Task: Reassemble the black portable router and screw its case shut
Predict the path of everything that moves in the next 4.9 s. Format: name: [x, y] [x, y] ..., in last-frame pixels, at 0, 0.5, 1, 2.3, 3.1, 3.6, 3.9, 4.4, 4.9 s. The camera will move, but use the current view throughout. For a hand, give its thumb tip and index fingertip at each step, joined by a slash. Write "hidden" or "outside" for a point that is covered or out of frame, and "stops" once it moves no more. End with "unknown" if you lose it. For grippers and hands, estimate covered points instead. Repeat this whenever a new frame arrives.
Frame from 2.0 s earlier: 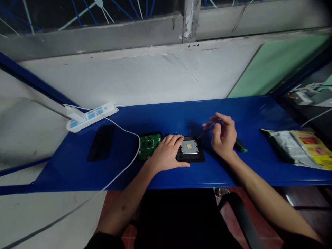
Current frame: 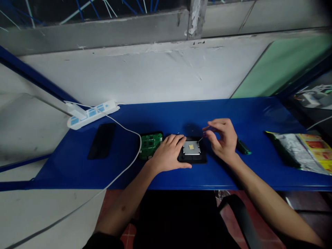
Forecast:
small purple-handled screwdriver: [209, 131] [209, 131] [211, 129] [220, 124] [208, 136] [206, 136] [207, 136] [205, 141] [206, 144]
right hand: [207, 132]/[208, 124] [207, 131]/[208, 122] [218, 128]/[218, 119] [216, 125]/[222, 113] [203, 137]/[205, 127] [203, 137]/[204, 128] [205, 138]/[205, 130] [205, 143]/[205, 140] [207, 141]/[203, 135]

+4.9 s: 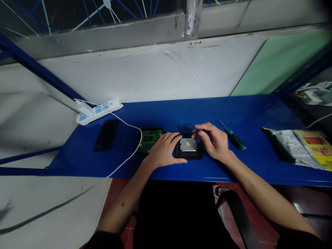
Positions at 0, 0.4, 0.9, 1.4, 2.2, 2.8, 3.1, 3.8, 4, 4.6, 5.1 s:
right hand: [201, 134]/[196, 128] [196, 136]/[197, 131] [208, 135]/[199, 131] [199, 134]/[200, 129] [208, 136]/[200, 132] [198, 135]/[198, 129] [209, 136]/[200, 129] [208, 137]/[199, 132] [202, 138]/[197, 131] [208, 134]/[200, 128] [207, 134]/[200, 126]

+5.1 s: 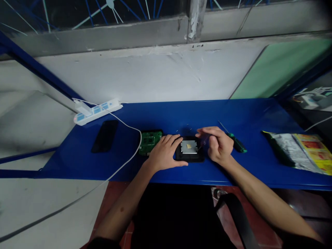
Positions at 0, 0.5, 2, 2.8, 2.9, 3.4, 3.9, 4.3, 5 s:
small purple-handled screwdriver: [204, 139] [205, 139] [205, 138] [209, 133] [210, 131] [204, 125] [206, 125] [208, 128] [187, 135]
left hand: [188, 165]/[184, 139] [188, 165]/[183, 139] [188, 165]/[184, 139] [188, 165]/[184, 139] [188, 165]/[184, 139] [189, 167]/[186, 140] [196, 151]/[191, 133] [187, 166]/[181, 139] [187, 167]/[182, 140]
right hand: [210, 137]/[203, 129] [201, 137]/[200, 133] [209, 136]/[203, 130] [214, 132]/[209, 123] [216, 129]/[213, 120] [210, 123]/[209, 118] [212, 122]/[211, 117] [214, 122]/[214, 116] [187, 132]/[187, 125]

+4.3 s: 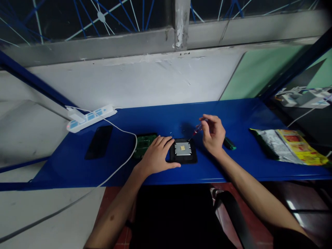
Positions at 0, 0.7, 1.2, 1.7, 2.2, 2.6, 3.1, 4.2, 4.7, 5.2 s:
small purple-handled screwdriver: [198, 129] [178, 136] [177, 137] [170, 137] [173, 139] [171, 138] [173, 138] [173, 139] [173, 138] [172, 141]
right hand: [203, 123]/[203, 117] [178, 133]/[177, 127] [179, 135]/[177, 129] [172, 141]/[168, 135] [170, 140]/[169, 134] [175, 140]/[169, 133] [176, 140]/[170, 133] [173, 143]/[171, 134] [177, 141]/[170, 132] [171, 144]/[169, 136]

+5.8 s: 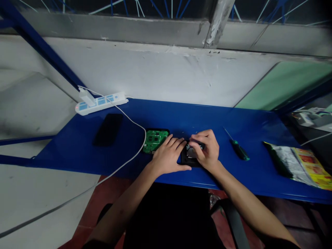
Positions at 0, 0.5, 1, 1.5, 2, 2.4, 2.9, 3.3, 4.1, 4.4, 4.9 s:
small purple-handled screwdriver: [193, 141] [193, 139] [194, 141] [195, 142] [196, 141] [194, 140] [195, 140] [196, 139] [196, 138] [196, 139] [200, 137]
right hand: [191, 143]/[193, 136] [193, 144]/[192, 135] [199, 143]/[192, 135] [199, 142]/[194, 135] [191, 145]/[191, 137] [199, 139]/[194, 132] [192, 141]/[191, 135] [194, 142]/[193, 133] [194, 139]/[193, 132] [201, 139]/[197, 132] [205, 136]/[201, 130]

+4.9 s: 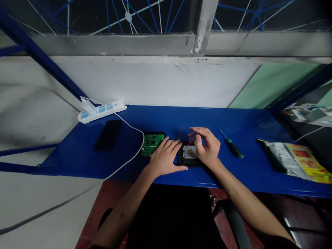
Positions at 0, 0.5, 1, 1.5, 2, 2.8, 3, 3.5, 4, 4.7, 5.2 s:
small purple-handled screwdriver: [192, 137] [191, 138] [190, 138] [193, 137] [202, 127] [223, 123] [230, 119] [210, 129] [209, 132] [207, 138] [207, 138]
right hand: [197, 136]/[192, 130] [195, 137]/[190, 131] [196, 137]/[190, 132] [199, 135]/[194, 130] [207, 127]/[203, 120] [230, 122]/[229, 113] [229, 117]/[231, 110] [207, 130]/[207, 127] [194, 148]/[194, 139] [191, 160]/[190, 148] [191, 160]/[190, 148]

